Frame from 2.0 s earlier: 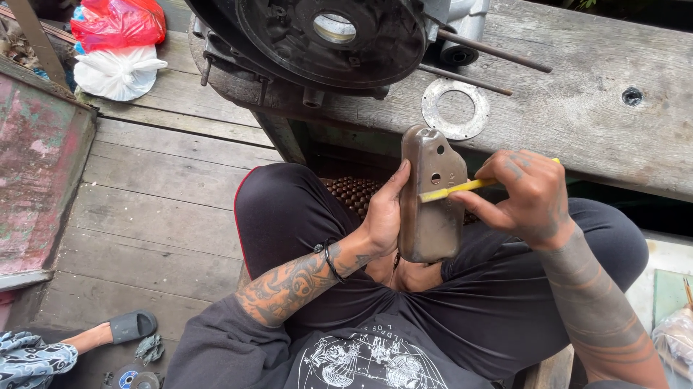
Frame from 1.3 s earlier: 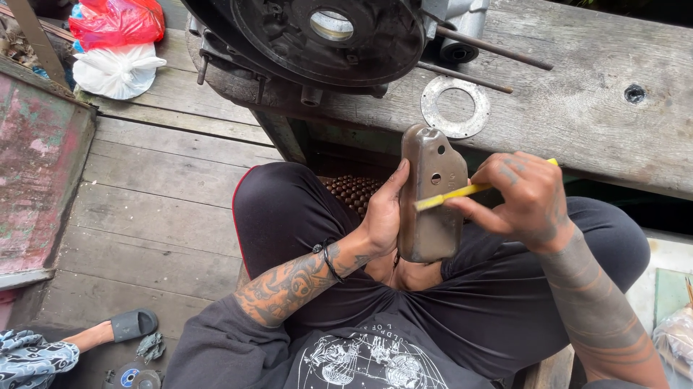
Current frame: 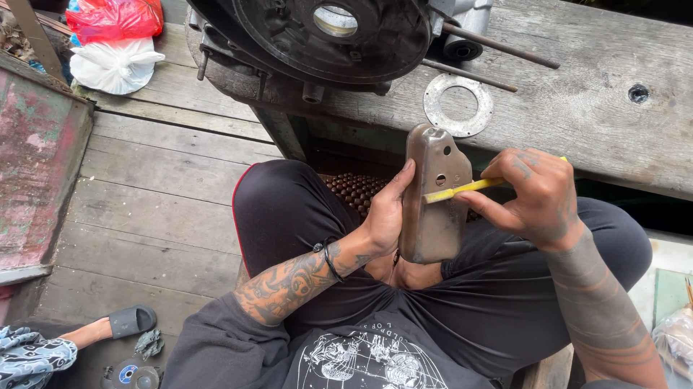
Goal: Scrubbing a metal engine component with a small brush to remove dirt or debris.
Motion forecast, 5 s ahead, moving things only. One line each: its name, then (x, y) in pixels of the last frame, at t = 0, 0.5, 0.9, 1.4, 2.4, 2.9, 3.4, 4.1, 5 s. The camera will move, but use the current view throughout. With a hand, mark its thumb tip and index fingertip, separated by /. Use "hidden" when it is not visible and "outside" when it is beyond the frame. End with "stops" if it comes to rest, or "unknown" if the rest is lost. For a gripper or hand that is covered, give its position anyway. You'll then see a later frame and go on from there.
small yellow brush: (483, 183) (479, 190) (479, 188) (474, 195) (481, 188) (488, 181) (486, 182) (483, 189) (490, 179)
right hand: (456, 191)/(492, 180) (450, 198)/(485, 189) (452, 196)/(486, 187) (447, 202)/(484, 193) (451, 196)/(487, 186) (459, 187)/(495, 178) (460, 188)/(495, 179) (455, 195)/(490, 187) (462, 184)/(498, 176)

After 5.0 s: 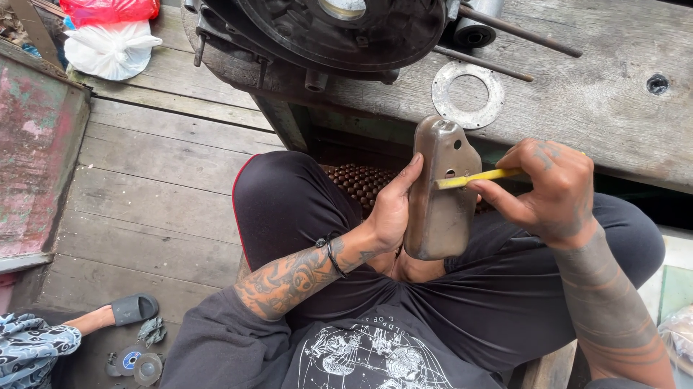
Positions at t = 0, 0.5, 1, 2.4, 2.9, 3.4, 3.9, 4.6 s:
small yellow brush: (497, 173) (490, 182) (490, 183) (494, 181) (488, 189) (497, 177) (493, 183) (494, 182)
right hand: (467, 178)/(506, 169) (461, 189)/(497, 181) (459, 192)/(495, 182) (464, 188)/(500, 178) (458, 196)/(494, 186) (468, 183)/(501, 173) (462, 192)/(500, 179) (463, 188)/(500, 177)

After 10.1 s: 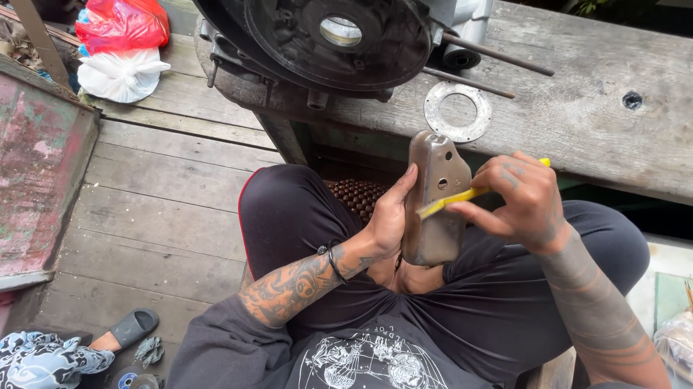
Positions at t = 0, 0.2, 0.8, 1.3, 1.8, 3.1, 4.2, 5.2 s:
small yellow brush: (475, 192) (480, 181) (478, 184) (492, 178) (471, 194) (486, 181) (485, 189) (488, 171)
left hand: (410, 168)/(452, 169) (409, 167)/(443, 163) (407, 162)/(437, 167) (401, 164)/(440, 168) (402, 165)/(441, 168) (402, 162)/(443, 166) (403, 159)/(453, 162) (401, 159)/(441, 163)
right hand: (447, 202)/(481, 191) (454, 191)/(486, 180) (452, 192)/(481, 177) (463, 184)/(494, 173) (445, 205)/(478, 191) (457, 190)/(486, 178) (458, 200)/(489, 185) (463, 178)/(491, 168)

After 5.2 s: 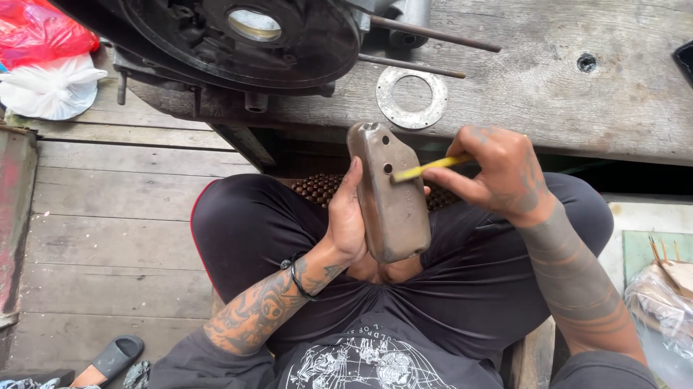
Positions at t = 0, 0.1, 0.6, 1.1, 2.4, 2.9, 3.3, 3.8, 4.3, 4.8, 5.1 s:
brown metal engine cover: (391, 194) (394, 195) (392, 194) (392, 195) (375, 188) (377, 186) (380, 186) (381, 189) (375, 193) stops
small yellow brush: (450, 161) (439, 177) (448, 161) (441, 175) (416, 175) (428, 157) (426, 158) (436, 168) (445, 162) (433, 177) (429, 188)
left hand: (358, 160)/(403, 157) (358, 162)/(413, 164) (353, 161)/(406, 162) (357, 161)/(408, 161) (326, 146)/(391, 146) (325, 145)/(394, 146) (325, 149)/(396, 146) (319, 153)/(403, 152) (313, 155)/(397, 149) (328, 159)/(400, 155) (321, 160)/(396, 155)
right hand: (425, 172)/(453, 157) (417, 191)/(438, 171) (424, 174)/(457, 161) (419, 188)/(450, 171) (392, 194)/(426, 168) (403, 178)/(437, 152) (404, 177)/(436, 151) (416, 189)/(448, 161) (424, 183)/(454, 157) (413, 200)/(445, 172) (408, 209)/(437, 182)

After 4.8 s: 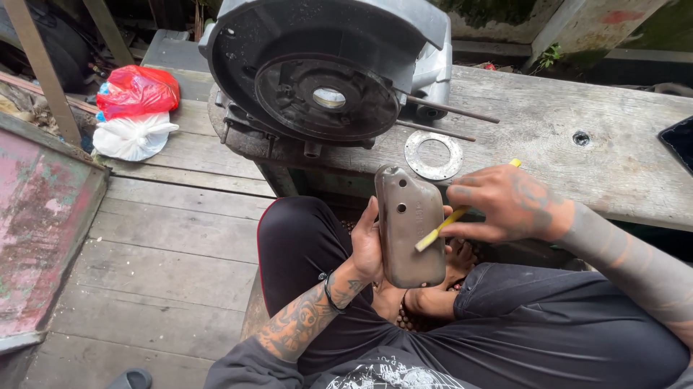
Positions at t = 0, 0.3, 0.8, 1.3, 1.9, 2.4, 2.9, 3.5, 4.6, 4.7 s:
small yellow brush: (458, 213) (454, 222) (455, 199) (445, 223) (455, 200) (445, 222) (438, 236) (443, 224) (442, 232) (435, 239)
left hand: (370, 194)/(429, 195) (363, 196)/(425, 196) (376, 201)/(429, 203) (363, 200)/(422, 204) (365, 200)/(425, 203) (363, 200)/(423, 201) (369, 203)/(419, 206) (370, 200)/(421, 203) (371, 202)/(419, 207) (370, 204)/(421, 209)
right hand: (441, 231)/(467, 209) (436, 238)/(460, 218) (439, 216)/(464, 197) (428, 241)/(455, 219) (435, 218)/(463, 196) (427, 241)/(452, 218) (419, 254)/(442, 233) (426, 243)/(451, 221) (422, 252)/(452, 229) (414, 257)/(439, 236)

